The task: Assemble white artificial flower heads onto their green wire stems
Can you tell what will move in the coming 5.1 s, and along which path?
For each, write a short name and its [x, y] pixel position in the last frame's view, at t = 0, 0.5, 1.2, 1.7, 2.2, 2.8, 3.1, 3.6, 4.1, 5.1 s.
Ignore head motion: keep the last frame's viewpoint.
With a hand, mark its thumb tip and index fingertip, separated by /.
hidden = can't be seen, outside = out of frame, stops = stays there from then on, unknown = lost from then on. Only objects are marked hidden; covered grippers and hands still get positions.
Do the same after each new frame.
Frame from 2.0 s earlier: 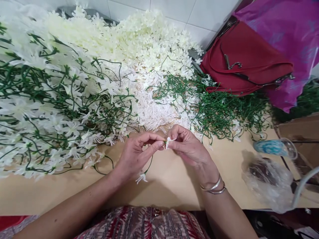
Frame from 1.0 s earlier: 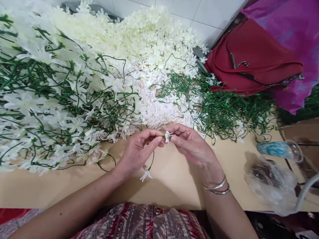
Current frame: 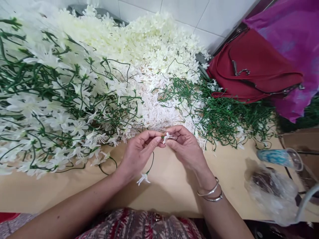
branched green wire stem: [153, 159] [152, 160] [145, 169] [143, 162] stops
white artificial flower head: [166, 138] [165, 141] [160, 163] [163, 166] stops
white artificial flower head: hidden hidden hidden hidden [185, 128] [189, 98] [189, 107] [201, 80] [189, 71] [181, 92]
left hand: [162, 138]/[164, 137] [161, 139]/[161, 140] [161, 156]/[162, 161] [156, 116]/[158, 120] [179, 133]/[185, 131] [193, 103]/[189, 92] [187, 113]/[187, 113] [196, 79]/[202, 82] [190, 74]/[183, 83] [183, 90]/[170, 97]
right hand: [165, 140]/[168, 133] [165, 139]/[167, 141] [190, 119]/[188, 119] [211, 107]/[210, 110] [178, 136]/[175, 137] [175, 133]/[174, 135] [186, 130]/[183, 134] [255, 83]/[248, 86] [274, 87]/[275, 87] [222, 90]/[222, 96]

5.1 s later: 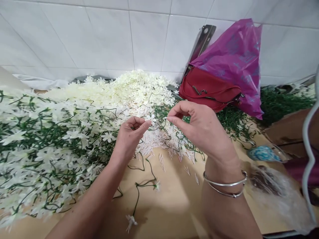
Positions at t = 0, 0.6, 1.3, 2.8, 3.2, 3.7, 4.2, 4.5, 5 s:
white artificial flower head: [152, 121] [151, 119] [148, 116] [165, 147] [158, 153] [155, 157] [155, 159] [153, 159] [151, 159]
left hand: [152, 121]/[146, 126] [151, 121]/[149, 121] [148, 120]/[146, 119] [151, 153]/[149, 152] [148, 154]/[149, 148] [150, 159]/[153, 158] [152, 161]/[153, 162] stops
right hand: [171, 118]/[171, 122] [155, 119]/[155, 123] [150, 117]/[151, 119] [163, 146]/[166, 137] [156, 151]/[160, 150] [153, 157]/[159, 154] [153, 158]/[158, 157] [151, 157]/[157, 158] [149, 158]/[155, 158]

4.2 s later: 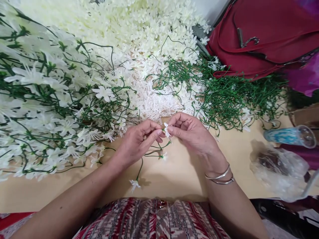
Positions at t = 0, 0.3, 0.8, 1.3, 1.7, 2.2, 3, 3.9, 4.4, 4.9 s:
branched green wire stem: [145, 155] [146, 155] [147, 154] [145, 156] [145, 155] [148, 154] [149, 153] [145, 157] [144, 158] [155, 163]
white artificial flower head: [166, 130] [164, 130] [161, 129] [165, 128] [165, 128] [164, 131] [165, 128] [163, 125] [163, 128] [177, 165]
left hand: [162, 131]/[161, 133] [161, 132]/[160, 134] [160, 131]/[159, 134] [161, 131]/[161, 129] [162, 130]/[161, 132] [160, 132]/[161, 135] [160, 128]/[161, 133] [157, 125]/[158, 124] [156, 129]/[157, 130] [175, 166]/[176, 164]
right hand: [165, 129]/[170, 127] [162, 128]/[169, 128] [159, 128]/[167, 129] [164, 128]/[166, 127] [163, 128]/[166, 128] [162, 131]/[166, 132] [164, 127]/[167, 128] [174, 117]/[176, 116] [170, 130]/[170, 133] [186, 112]/[183, 116]

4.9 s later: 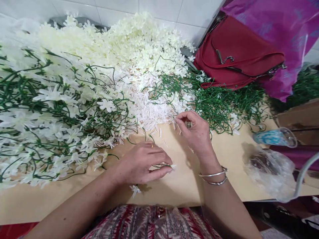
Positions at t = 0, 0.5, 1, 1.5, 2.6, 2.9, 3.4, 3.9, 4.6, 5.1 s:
branched green wire stem: [152, 166] [148, 160] [148, 169] [154, 161] [159, 163] [159, 163] [159, 170] [158, 162] [153, 160] [153, 160]
white artificial flower head: [161, 160] [161, 160] [165, 160] [173, 159] [175, 159] [175, 159] [174, 160] [171, 152] [172, 157] [172, 157]
white artificial flower head: [172, 167] [177, 160] [176, 164] [187, 155] [186, 161] [186, 161] [185, 161] [180, 156] [181, 159] [181, 159]
left hand: [171, 168]/[171, 166] [153, 134]/[157, 132] [164, 162]/[161, 158] [170, 160]/[169, 158] [163, 147]/[167, 147] [154, 135]/[159, 135] [174, 170]/[171, 160] [166, 155]/[165, 157] [155, 130]/[159, 129] [162, 109]/[164, 109]
right hand: [178, 119]/[177, 122] [178, 119]/[177, 122] [177, 120]/[177, 124] [177, 120]/[177, 124] [182, 117]/[178, 117] [183, 117]/[180, 120] [182, 118]/[179, 121] [180, 119]/[178, 122] [184, 115]/[183, 117] [186, 115]/[184, 118]

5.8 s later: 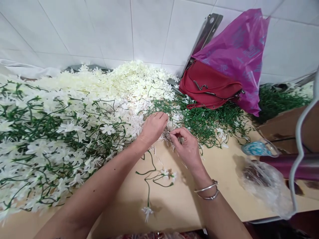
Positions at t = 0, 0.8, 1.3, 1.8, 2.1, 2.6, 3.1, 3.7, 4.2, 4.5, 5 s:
branched green wire stem: [149, 179] [149, 179] [149, 179] [149, 179] [149, 179] [149, 179] [149, 179] [152, 181] [146, 170] stops
white artificial flower head: [169, 123] [163, 131] [164, 134] [165, 134] [165, 134] [165, 134] [170, 136] [178, 132] [165, 142] [159, 147] [155, 146]
left hand: [166, 120]/[166, 120] [163, 132]/[159, 132] [164, 136]/[162, 137] [163, 137]/[162, 136] [164, 137]/[163, 135] [165, 138]/[165, 135] [168, 143]/[168, 133] [169, 188]/[169, 190] [153, 146]/[153, 149] stops
right hand: [173, 134]/[171, 137] [168, 136]/[170, 137] [166, 137]/[165, 138] [167, 137]/[164, 136] [167, 137]/[165, 138] [165, 137]/[165, 138] [170, 135]/[177, 136] [176, 131]/[184, 132] [163, 142]/[168, 139] [157, 146]/[161, 144] [154, 147]/[159, 146]

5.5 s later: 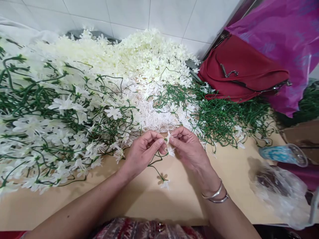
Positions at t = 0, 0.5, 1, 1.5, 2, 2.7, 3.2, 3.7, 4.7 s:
white artificial flower head: [168, 137] [166, 139] [166, 140] [165, 143] [168, 140] [164, 142] [167, 139] [162, 151] hidden
left hand: [164, 139]/[163, 142] [162, 139]/[162, 143] [165, 140]/[163, 143] [164, 143]/[162, 145] [164, 141]/[163, 142] [162, 142]/[162, 146] [162, 140]/[162, 140] [158, 182]/[168, 176] [92, 134]/[90, 115]
right hand: [169, 138]/[174, 137] [165, 140]/[171, 139] [165, 141]/[170, 139] [164, 142]/[170, 142] [169, 141]/[173, 138] [163, 141]/[169, 141] [179, 132]/[179, 130] [178, 133]/[178, 132] [173, 133]/[174, 135]

